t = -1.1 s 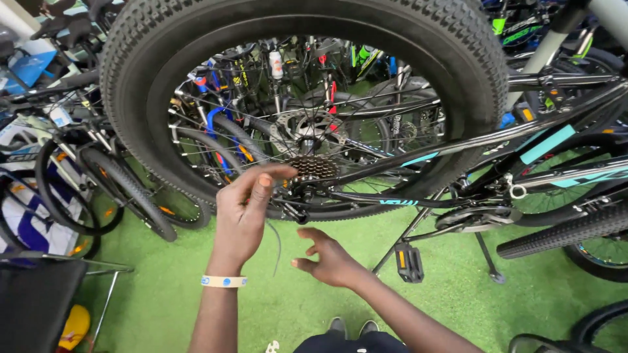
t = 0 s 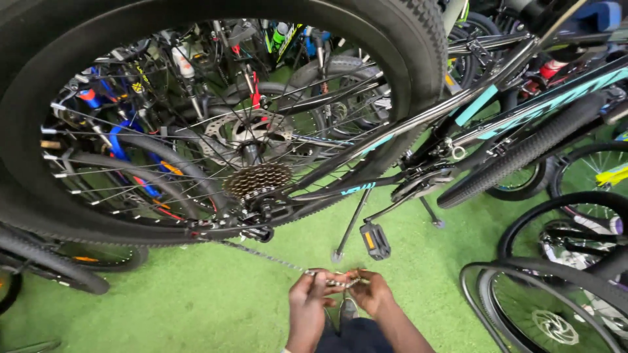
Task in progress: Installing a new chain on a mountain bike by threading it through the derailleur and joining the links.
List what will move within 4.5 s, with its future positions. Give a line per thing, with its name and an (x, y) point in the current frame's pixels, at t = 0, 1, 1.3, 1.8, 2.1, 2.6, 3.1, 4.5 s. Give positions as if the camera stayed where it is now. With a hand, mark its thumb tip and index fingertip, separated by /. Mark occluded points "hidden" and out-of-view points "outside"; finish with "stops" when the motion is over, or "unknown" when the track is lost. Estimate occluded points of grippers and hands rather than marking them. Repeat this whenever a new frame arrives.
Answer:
silver metal bicycle chain: (292, 266) (318, 262) (315, 263) (323, 277) (330, 243) (334, 217) (335, 219) (336, 232)
left hand: (321, 271)/(335, 278) (286, 263)/(290, 262) (347, 262)/(343, 246) (379, 256)/(381, 263) (380, 220)/(383, 229) (387, 190)/(393, 192) (399, 188)/(398, 197) (400, 198)/(405, 176)
right hand: (356, 274)/(358, 271) (414, 225)/(425, 227) (408, 234)/(417, 240) (380, 212)/(397, 229) (382, 190)/(390, 204) (429, 170)/(422, 157) (415, 174)/(413, 173) (418, 173)/(410, 180)

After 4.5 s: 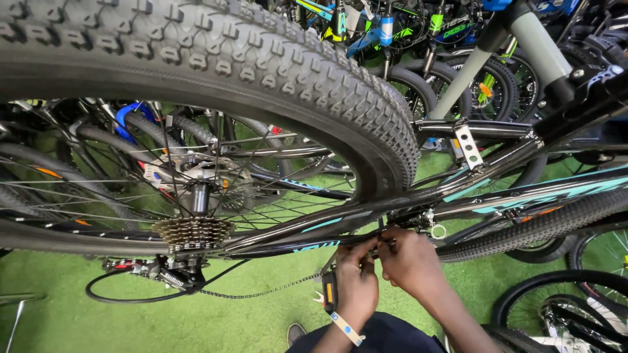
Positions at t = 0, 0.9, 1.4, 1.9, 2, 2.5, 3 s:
silver metal bicycle chain: (283, 287) (285, 282) (287, 278) (287, 283) (287, 285) (290, 275) (285, 279)
left hand: (366, 262)/(377, 239) (374, 253)/(376, 244) (376, 252)/(374, 256) (374, 254)/(361, 258) (374, 255)/(365, 257) (378, 261)/(369, 266) (361, 273)/(355, 273)
right hand: (386, 245)/(377, 249) (390, 245)/(395, 250) (386, 251)/(388, 239) (389, 251)/(386, 241) (388, 253)/(386, 241) (392, 254)/(387, 235) (371, 265)/(366, 265)

